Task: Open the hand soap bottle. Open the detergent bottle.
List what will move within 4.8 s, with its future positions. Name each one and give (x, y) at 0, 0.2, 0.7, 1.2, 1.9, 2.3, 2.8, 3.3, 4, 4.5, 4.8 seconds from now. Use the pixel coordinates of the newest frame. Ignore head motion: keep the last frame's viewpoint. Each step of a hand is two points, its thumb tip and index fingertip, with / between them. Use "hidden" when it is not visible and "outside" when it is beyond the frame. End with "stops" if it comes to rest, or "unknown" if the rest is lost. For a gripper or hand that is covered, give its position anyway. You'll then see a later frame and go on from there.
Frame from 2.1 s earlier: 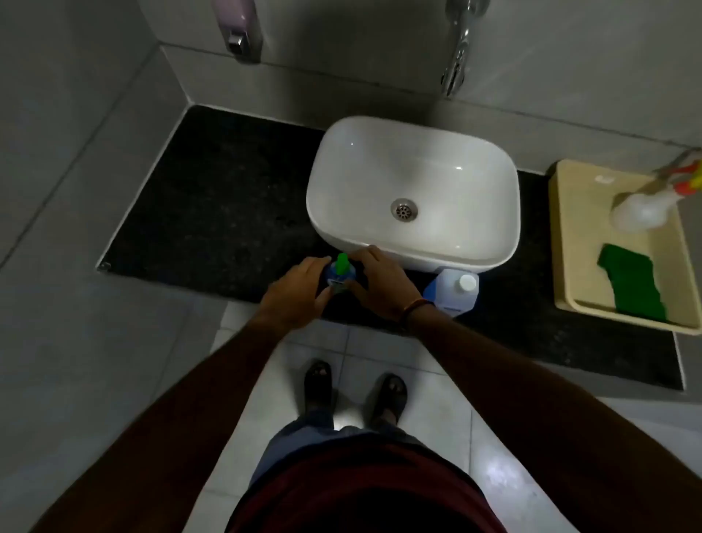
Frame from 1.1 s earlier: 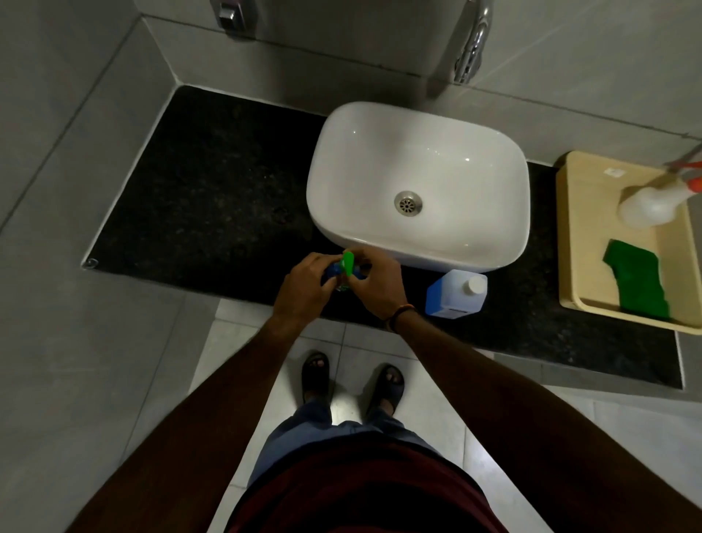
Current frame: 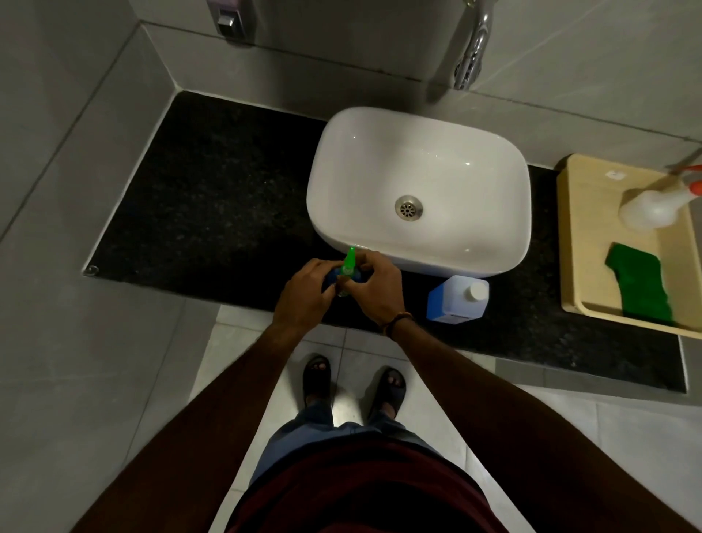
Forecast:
green soap pump: (349, 264) (346, 266) (344, 266) (352, 262) (381, 287) (372, 285) stops
left hand: (338, 284)/(340, 263) (335, 285)/(335, 264) (339, 283)/(336, 263) (339, 282)/(339, 262) (345, 285)/(340, 264) (345, 285)/(339, 261) (324, 315)/(301, 292) (411, 333)/(405, 315) (473, 302)/(471, 269) (480, 303)/(489, 291) (476, 302)/(489, 289)
right hand: (339, 279)/(348, 262) (338, 280)/(347, 261) (336, 280)/(350, 262) (342, 274)/(350, 255) (374, 294)/(381, 285) (369, 289)/(375, 285) (376, 314)/(387, 293) (453, 343)/(479, 316) (454, 314)/(480, 282) (452, 315)/(471, 283) (454, 315)/(473, 284)

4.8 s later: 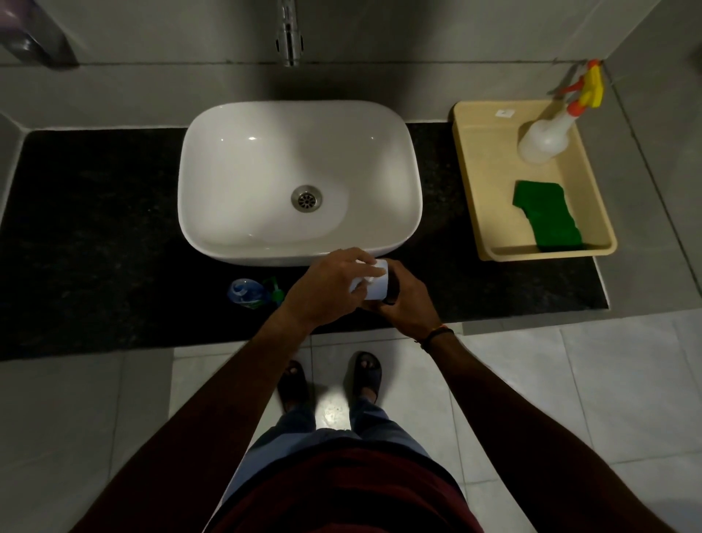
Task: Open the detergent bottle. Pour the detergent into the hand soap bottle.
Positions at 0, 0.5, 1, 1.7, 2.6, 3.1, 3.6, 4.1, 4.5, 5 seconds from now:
small blue hand soap bottle: (247, 293) (247, 293) (247, 293) (247, 293) (247, 293) (247, 293) (247, 293) (246, 295) (250, 289) (281, 228)
translucent detergent bottle: (374, 281) (371, 283) (375, 284) (374, 284) (365, 283) (367, 283) (362, 283) (359, 283) (362, 284) (371, 205)
small white bottle cap: (367, 271) (368, 275) hidden hidden (326, 291) (321, 295) (315, 298) stops
left hand: (368, 285)/(379, 268) (374, 289)/(380, 260) (376, 280)/(382, 261) (367, 275)/(380, 268) (325, 299)/(322, 294) (328, 316)/(328, 297) (257, 342)/(241, 326) (259, 312)/(244, 283) (265, 302)/(247, 278) (294, 245)/(275, 202)
right hand: (360, 300)/(374, 263) (360, 299)/(373, 262) (359, 302)/(372, 263) (359, 299)/(373, 263) (358, 303)/(374, 266) (360, 302)/(375, 265) (355, 301)/(371, 265) (353, 305)/(371, 263) (353, 307)/(373, 270) (360, 236)/(382, 168)

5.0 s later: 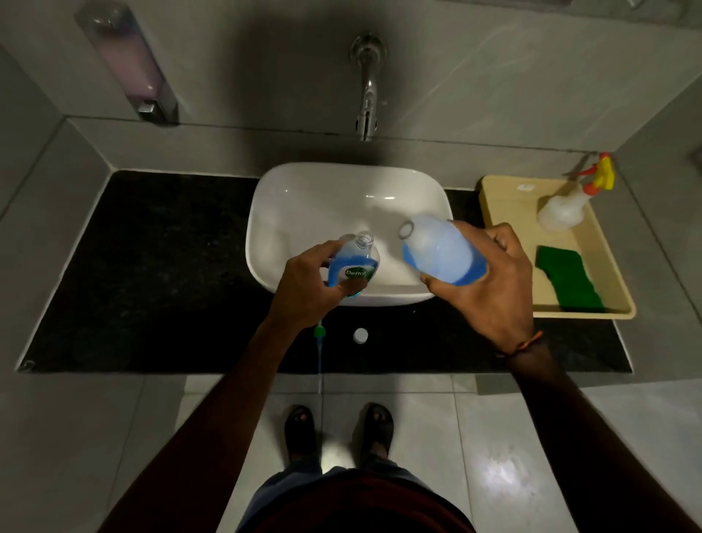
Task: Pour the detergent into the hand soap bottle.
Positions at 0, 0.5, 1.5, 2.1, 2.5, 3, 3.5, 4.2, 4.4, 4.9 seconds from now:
small blue hand soap bottle: (353, 265) (364, 252) (357, 255) (354, 257) (348, 256) (346, 260) (344, 266) stops
translucent detergent bottle: (443, 252) (433, 237) (424, 233) (419, 234) (413, 232) (409, 238) (407, 244) (406, 248) stops
left hand: (366, 280)/(349, 243) (376, 267)/(362, 229) (373, 265)/(356, 232) (371, 270)/(351, 234) (364, 266)/(347, 235) (361, 273)/(342, 239) (360, 277)/(341, 245) (359, 280)/(339, 248) stops
right hand: (429, 277)/(453, 222) (428, 264)/(440, 204) (427, 261)/(424, 200) (423, 264)/(420, 201) (419, 265)/(415, 200) (414, 270)/(410, 204) (413, 277)/(410, 210) (414, 279)/(407, 212) stops

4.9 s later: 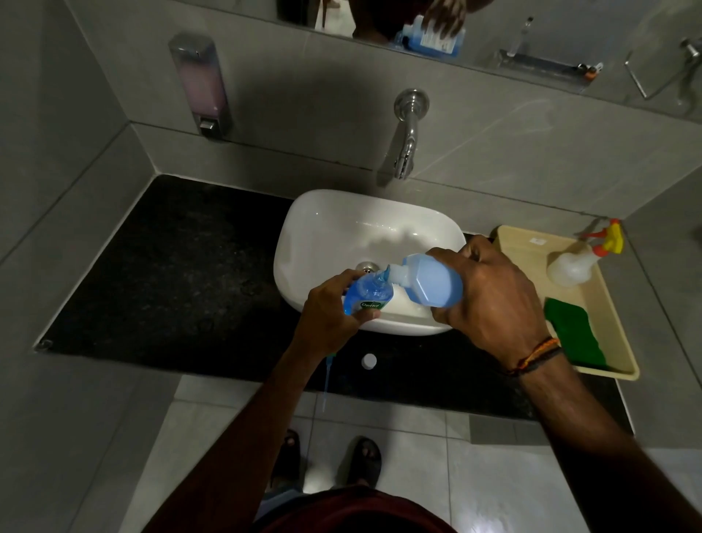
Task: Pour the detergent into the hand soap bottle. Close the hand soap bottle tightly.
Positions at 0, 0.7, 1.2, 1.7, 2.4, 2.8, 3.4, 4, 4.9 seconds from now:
small blue hand soap bottle: (369, 293) (368, 295) (317, 314) (296, 339) (296, 340) (295, 340) (299, 340) (296, 341) (292, 341)
green soap pump: (330, 360) (330, 360) (330, 360) (330, 360) (330, 360) (330, 360) (330, 360) (337, 324) (298, 324)
translucent detergent bottle: (430, 281) (428, 284) (417, 324) (427, 348) (428, 354) stops
left hand: (381, 307)/(365, 276) (380, 310)/(365, 279) (329, 334)/(317, 303) (303, 359)/(297, 331) (301, 361)/(298, 333) (302, 361)/(297, 333) (302, 360)/(299, 330) stops
right hand: (436, 310)/(434, 250) (429, 314)/(433, 255) (410, 343)/(425, 298) (421, 368)/(435, 335) (424, 375)/(435, 339) (430, 391)/(448, 353) (346, 368)/(355, 359) (328, 328)/(336, 322) (297, 329)/(300, 314)

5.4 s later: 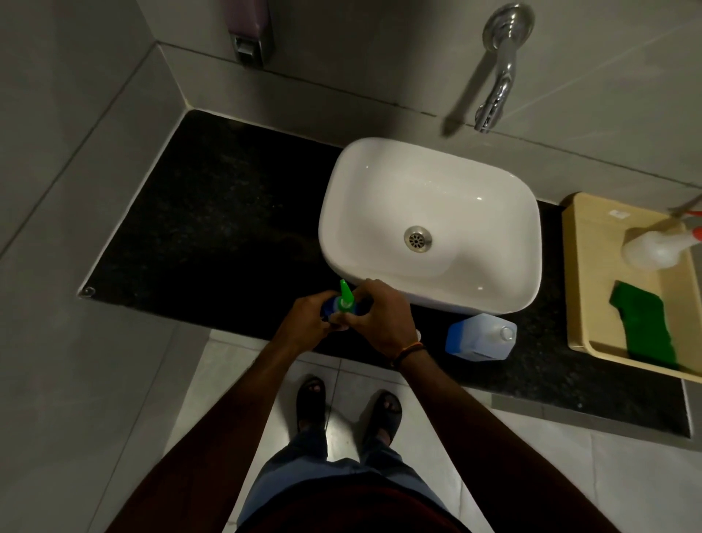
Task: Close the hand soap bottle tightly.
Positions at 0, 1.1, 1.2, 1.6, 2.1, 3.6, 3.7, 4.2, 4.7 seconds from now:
right hand: (331, 315)/(353, 299) (344, 312)/(354, 293) (344, 312)/(350, 288) (340, 308)/(349, 295) (337, 312)/(346, 295) (334, 297)/(367, 304) (333, 295)/(369, 311) (350, 318)/(342, 289) (341, 317)/(344, 291)

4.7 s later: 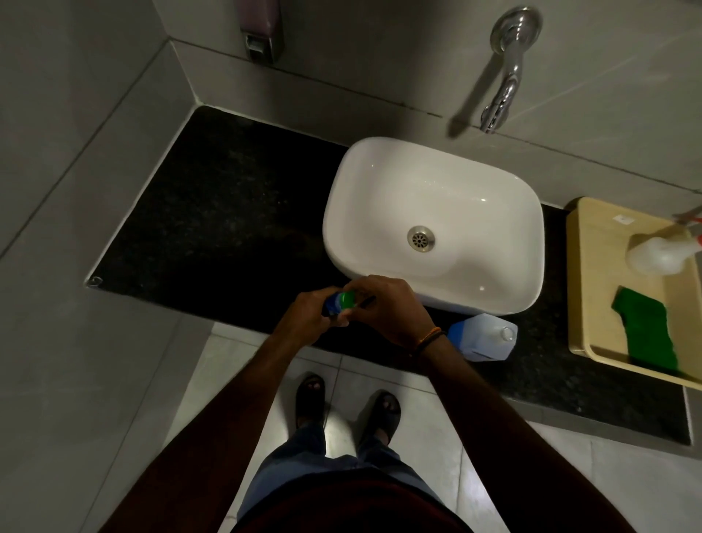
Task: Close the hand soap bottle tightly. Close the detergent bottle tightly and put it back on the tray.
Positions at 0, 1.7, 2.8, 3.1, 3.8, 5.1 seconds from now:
small blue hand soap bottle: (335, 306) (303, 246) (297, 244) stops
green soap pump: (347, 299) (302, 231) (291, 227) stops
small white bottle cap: (415, 333) (415, 333) (415, 333) (415, 333) (448, 328) (513, 336)
left hand: (348, 324)/(344, 296) (294, 258)/(291, 239) (377, 367)/(372, 343) (413, 359)/(413, 333) (445, 337)/(449, 325) (515, 350)/(524, 330)
right hand: (342, 312)/(346, 287) (307, 270)/(314, 263) (386, 373)/(394, 356) (464, 387)/(487, 372) (470, 356)/(494, 330) (473, 352)/(491, 324)

